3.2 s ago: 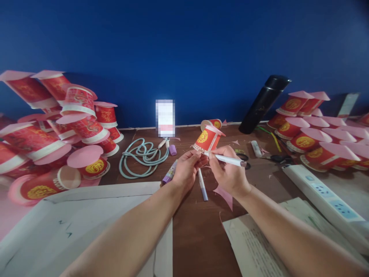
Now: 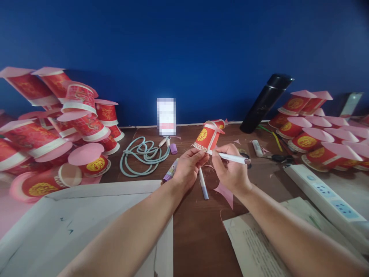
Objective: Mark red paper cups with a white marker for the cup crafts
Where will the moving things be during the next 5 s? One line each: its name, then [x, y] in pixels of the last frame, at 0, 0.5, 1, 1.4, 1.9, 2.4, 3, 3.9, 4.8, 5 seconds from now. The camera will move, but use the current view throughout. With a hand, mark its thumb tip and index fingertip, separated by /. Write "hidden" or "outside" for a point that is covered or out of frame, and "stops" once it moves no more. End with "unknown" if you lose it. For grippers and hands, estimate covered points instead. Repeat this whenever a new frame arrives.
left hand: [207, 151]/[204, 150] [206, 151]/[204, 152] [206, 151]/[203, 154] [206, 151]/[203, 154] [205, 151]/[204, 153] [205, 152]/[204, 154] [204, 151]/[203, 153] [204, 152]/[202, 154] [197, 149]/[197, 149] [199, 148]/[199, 148]
right hand: [213, 154]/[216, 153] [213, 153]/[216, 153] [214, 153]/[216, 153] [214, 153]/[217, 153] [216, 152]/[218, 153] [218, 150]/[221, 150] [216, 152]/[219, 152] [217, 152]/[219, 153] [218, 147]/[217, 144] [214, 145]/[216, 148]

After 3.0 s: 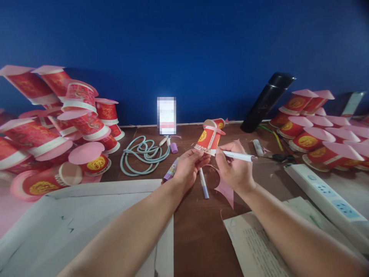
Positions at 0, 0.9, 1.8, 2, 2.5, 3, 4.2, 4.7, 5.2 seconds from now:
white marker pen: [236, 155] [237, 155] [233, 153] [230, 151] [233, 151] [231, 161] [231, 158] stops
left hand: [205, 150]/[204, 152] [204, 151]/[203, 153] [198, 148]/[197, 148] [199, 147]/[199, 147] [207, 149]/[209, 149] [204, 148]/[204, 149] [207, 150]/[206, 151] stops
right hand: [217, 151]/[220, 151] [218, 151]/[220, 152] [219, 146]/[217, 143] [215, 144]/[216, 147] [216, 147]/[218, 144] [213, 156]/[212, 150] [215, 154]/[215, 151] stops

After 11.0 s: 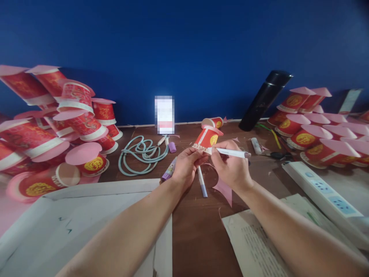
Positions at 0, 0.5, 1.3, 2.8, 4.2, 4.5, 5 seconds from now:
white marker pen: [232, 152] [232, 152] [233, 152] [234, 153] [233, 148] [234, 152] [232, 160]
right hand: [213, 150]/[215, 148] [214, 150]/[215, 149] [215, 151]/[215, 151] [215, 150]/[216, 149] [215, 147]/[214, 143] [213, 148]/[213, 144] [220, 148]/[215, 140]

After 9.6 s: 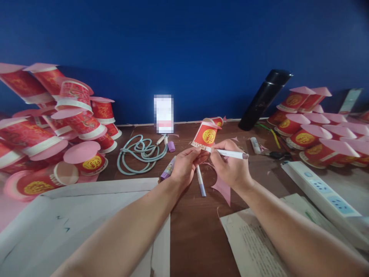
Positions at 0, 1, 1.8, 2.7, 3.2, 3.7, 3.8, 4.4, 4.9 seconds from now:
white marker pen: [231, 154] [231, 154] [232, 154] [230, 153] [229, 156] [236, 155] [236, 156] [234, 162] [232, 162]
left hand: [203, 148]/[203, 150] [202, 149]/[202, 149] [201, 149]/[201, 149] [198, 148]/[199, 149] [195, 145]/[196, 145] [201, 148]/[202, 147] [203, 148]/[204, 148] stops
right hand: [214, 150]/[214, 151] [214, 150]/[215, 150] [215, 149]/[215, 148] [213, 150]/[213, 152] [216, 146]/[215, 146] [216, 149]/[219, 147] [215, 149]/[218, 147] [222, 151]/[217, 142] [216, 155]/[217, 152]

